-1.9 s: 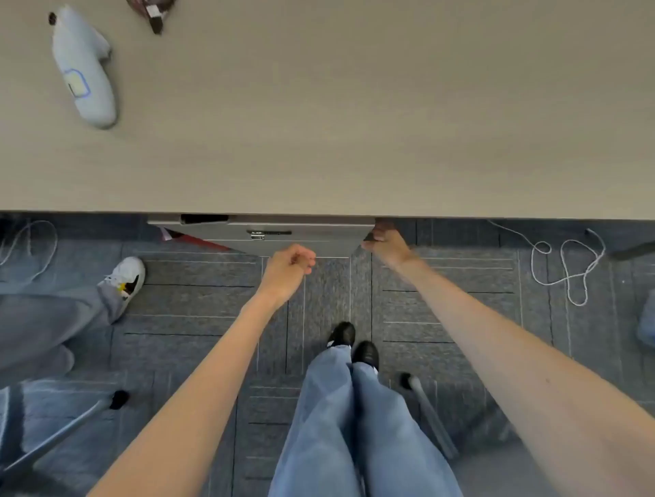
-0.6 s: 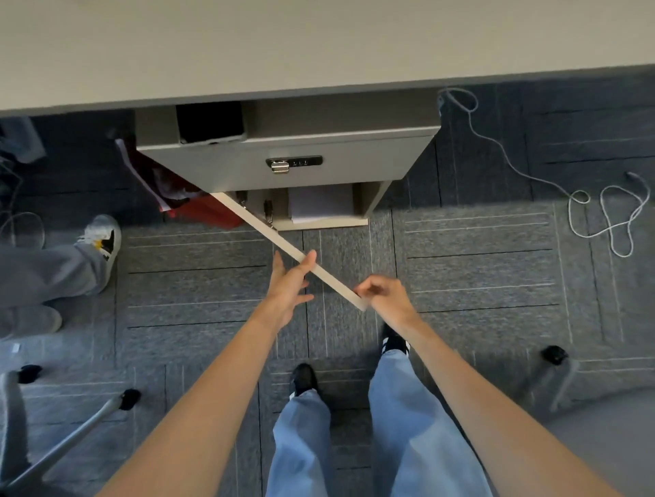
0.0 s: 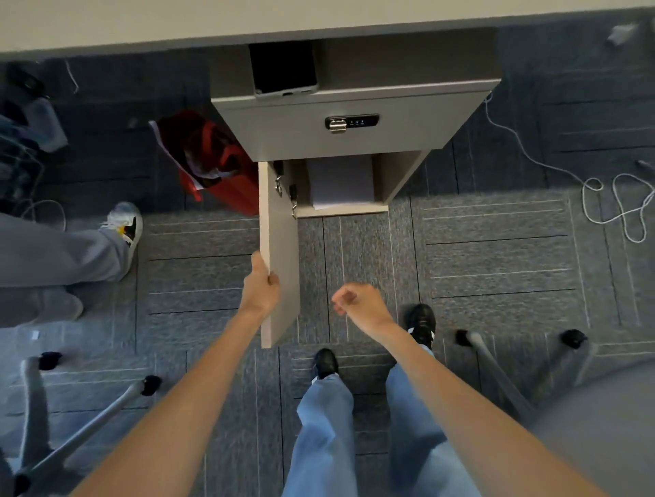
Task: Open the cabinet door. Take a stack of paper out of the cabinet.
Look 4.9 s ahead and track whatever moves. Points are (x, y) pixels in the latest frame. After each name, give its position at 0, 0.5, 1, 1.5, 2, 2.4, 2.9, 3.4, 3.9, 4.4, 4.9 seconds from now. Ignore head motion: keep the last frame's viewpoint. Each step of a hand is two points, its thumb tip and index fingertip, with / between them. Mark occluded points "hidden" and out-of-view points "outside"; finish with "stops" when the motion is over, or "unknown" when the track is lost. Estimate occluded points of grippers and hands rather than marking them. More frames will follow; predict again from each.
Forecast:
beige cabinet door: (279, 251) (269, 231) stops
stack of white paper: (341, 181) (341, 181) (341, 181) (341, 181) (341, 181) (342, 181) (339, 179) (341, 192) (358, 215) (397, 317) hidden
left hand: (271, 275)/(267, 262) (274, 272)/(288, 245) (322, 210)/(331, 207) (319, 193)/(315, 185) (324, 184)/(301, 180) (326, 178)/(320, 177) (319, 185)/(312, 178) (319, 202)/(307, 195) (323, 233)/(321, 223) (321, 332)/(317, 297) (478, 400)/(450, 292)
right hand: (340, 302)/(332, 306) (346, 280)/(336, 282) (366, 213)/(356, 215) (364, 184)/(368, 175) (362, 186)/(368, 178) (362, 189)/(367, 180) (356, 185)/(366, 176) (361, 197)/(364, 192) (385, 232)/(387, 224) (435, 329)/(433, 301) outside

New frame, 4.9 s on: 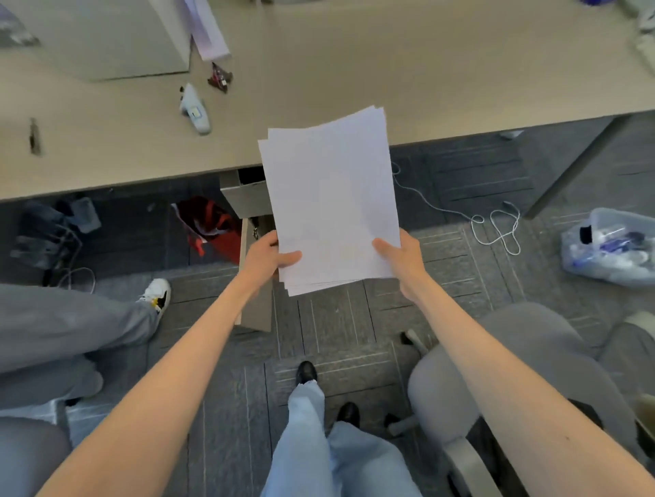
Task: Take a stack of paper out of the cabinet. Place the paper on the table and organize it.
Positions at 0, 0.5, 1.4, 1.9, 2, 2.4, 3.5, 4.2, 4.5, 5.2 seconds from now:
stack of white paper: (331, 202) (364, 50) outside outside outside outside outside outside outside (350, 48)
left hand: (300, 254)/(297, 233) (321, 95)/(317, 83) (386, 19)/(385, 5) (394, 3)/outside (395, 0)/outside outside outside outside outside outside/(323, 9)
right hand: (376, 241)/(376, 226) (405, 95)/(406, 83) (452, 12)/outside (447, 18)/(446, 6) (445, 13)/(444, 0) outside outside outside outside outside/(363, 1)

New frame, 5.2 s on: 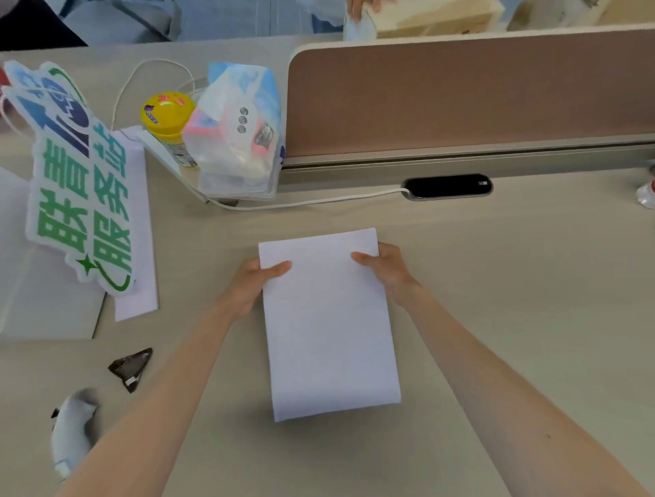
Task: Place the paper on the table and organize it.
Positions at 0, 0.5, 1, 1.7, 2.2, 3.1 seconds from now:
stack of white paper: (327, 323) (313, 311) (313, 312) (308, 308) stops
left hand: (290, 266)/(293, 262) (262, 250)/(258, 257) (261, 252)/(248, 247) (253, 338)/(254, 334) (256, 340)/(256, 326) (291, 306)/(288, 277)
right hand: (352, 257)/(352, 255) (355, 244)/(351, 250) (351, 246)/(357, 242) (360, 332)/(365, 324) (357, 332)/(366, 318) (320, 298)/(326, 270)

